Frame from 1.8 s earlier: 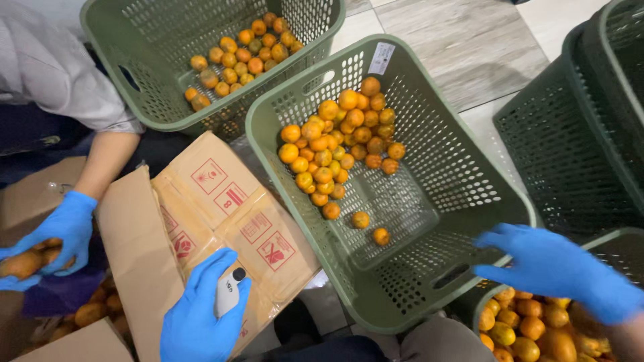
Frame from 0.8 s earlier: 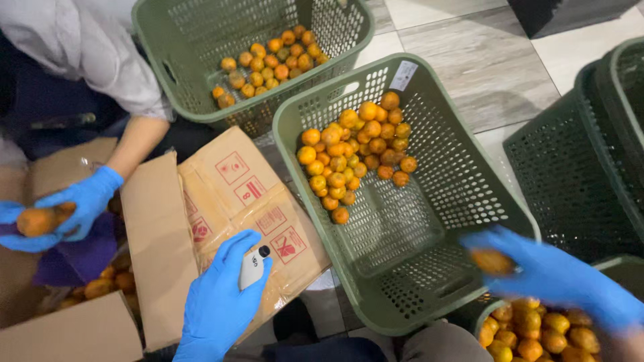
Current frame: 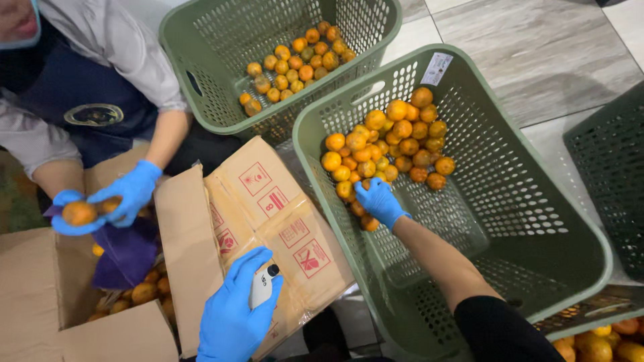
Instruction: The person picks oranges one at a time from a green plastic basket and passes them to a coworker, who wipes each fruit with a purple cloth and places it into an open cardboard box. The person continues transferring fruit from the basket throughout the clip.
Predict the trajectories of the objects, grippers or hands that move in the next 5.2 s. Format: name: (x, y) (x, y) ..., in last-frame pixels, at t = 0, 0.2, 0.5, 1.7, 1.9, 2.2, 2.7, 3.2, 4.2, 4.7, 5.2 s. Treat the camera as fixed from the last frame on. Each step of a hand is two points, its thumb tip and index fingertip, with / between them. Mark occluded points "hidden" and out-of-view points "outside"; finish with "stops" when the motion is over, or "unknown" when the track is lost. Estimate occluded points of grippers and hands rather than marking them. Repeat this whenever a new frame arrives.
small white handheld device: (264, 286) (261, 286) (262, 298) (264, 279) (268, 280) (269, 289) (260, 284) (266, 289) (263, 289) (267, 306) (251, 271)
orange: (369, 223) (369, 223) (369, 223) (408, 244) (415, 248) (605, 339) hidden hidden hidden hidden hidden
orange: hidden hidden hidden (388, 205) (388, 205) (388, 205) (444, 234) (522, 274) hidden hidden hidden
orange: hidden hidden hidden (387, 187) (387, 187) (387, 187) (447, 235) (538, 308) hidden hidden hidden
orange: hidden hidden hidden (359, 208) (359, 208) (359, 208) (359, 208) (359, 208) (361, 216) (541, 330) outside
orange: hidden hidden hidden hidden hidden hidden hidden (377, 211) hidden hidden outside
left hand: (277, 283)/(265, 253) (278, 283)/(263, 254) (282, 294)/(270, 263) (279, 275)/(267, 248) (282, 276)/(269, 249) (284, 287)/(270, 257) (275, 281)/(263, 253) (282, 287)/(269, 256) (279, 286)/(264, 255) (280, 306)/(267, 273) (269, 266)/(259, 251)
right hand: (364, 197)/(357, 185) (373, 214)/(372, 192) (596, 358)/(593, 321) (369, 231)/(368, 229) (414, 258)/(405, 243) (551, 327)/(560, 296) (379, 210)/(366, 193) (527, 318)/(509, 278) (353, 218)/(358, 201) (551, 339)/(531, 310) outside/(607, 314)

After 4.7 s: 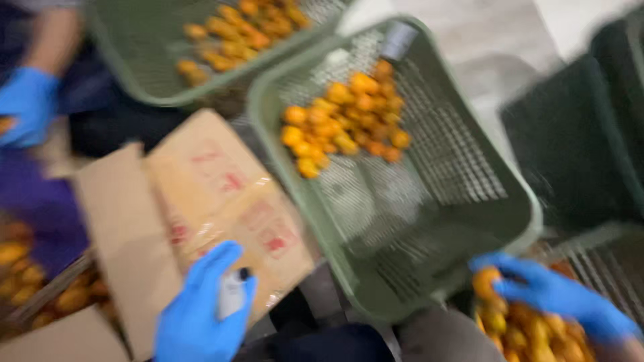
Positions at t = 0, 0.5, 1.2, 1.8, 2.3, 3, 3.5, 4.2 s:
small white handheld device: (232, 293) (208, 257) (217, 227) (270, 256) (327, 231) (189, 275) (224, 244) (224, 277)
orange: (487, 283) (565, 299) outside outside (357, 255) hidden hidden hidden
orange: hidden (595, 354) outside outside (442, 287) (534, 316) hidden hidden
orange: hidden hidden hidden hidden hidden hidden (402, 232) (426, 197)
left hand: (247, 290)/(230, 257) (228, 250)/(216, 235) (238, 214)/(233, 194) (296, 251)/(298, 226) (361, 250)/(338, 221) (234, 270)/(216, 229) (245, 242)/(217, 214) (247, 271)/(217, 236)
right hand: (491, 288)/(474, 267) (565, 297)/(535, 263) outside/(601, 326) (635, 331)/(564, 305) (416, 239)/(378, 197) (501, 299)/(494, 303) (370, 216)/(357, 204) (425, 211)/(418, 192)

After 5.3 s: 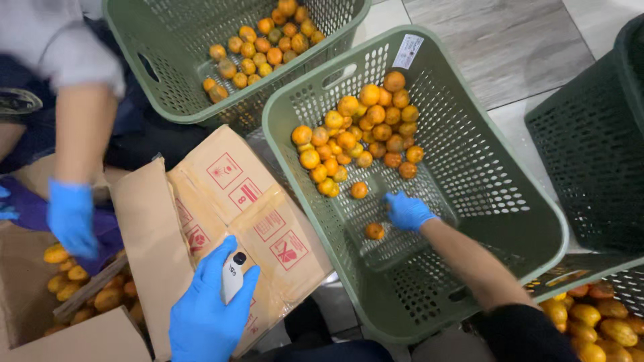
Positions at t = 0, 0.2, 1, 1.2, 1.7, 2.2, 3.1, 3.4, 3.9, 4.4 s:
small white handheld device: (233, 277) (234, 284) (238, 283) (236, 280) (255, 280) (244, 274) (224, 284) (221, 283) (223, 285) (231, 286)
orange: hidden hidden hidden hidden hidden (363, 188) (425, 214) (437, 215) (460, 218) hidden
orange: hidden hidden hidden hidden hidden (361, 227) (361, 227) (413, 239) (464, 240) hidden
left hand: (255, 275)/(228, 242) (257, 282)/(231, 247) (258, 281)/(233, 246) (258, 278)/(232, 242) (270, 278)/(243, 240) (258, 271)/(233, 235) (247, 282)/(227, 249) (242, 284)/(221, 250) (244, 278)/(225, 245) unknown
right hand: (383, 207)/(382, 193) (441, 221)/(437, 199) (355, 210)/(354, 193) (358, 210)/(354, 192) (389, 236)/(380, 210) (339, 214)/(334, 206) (429, 227)/(424, 208) (415, 250)/(404, 216) (458, 237)/(446, 218) outside

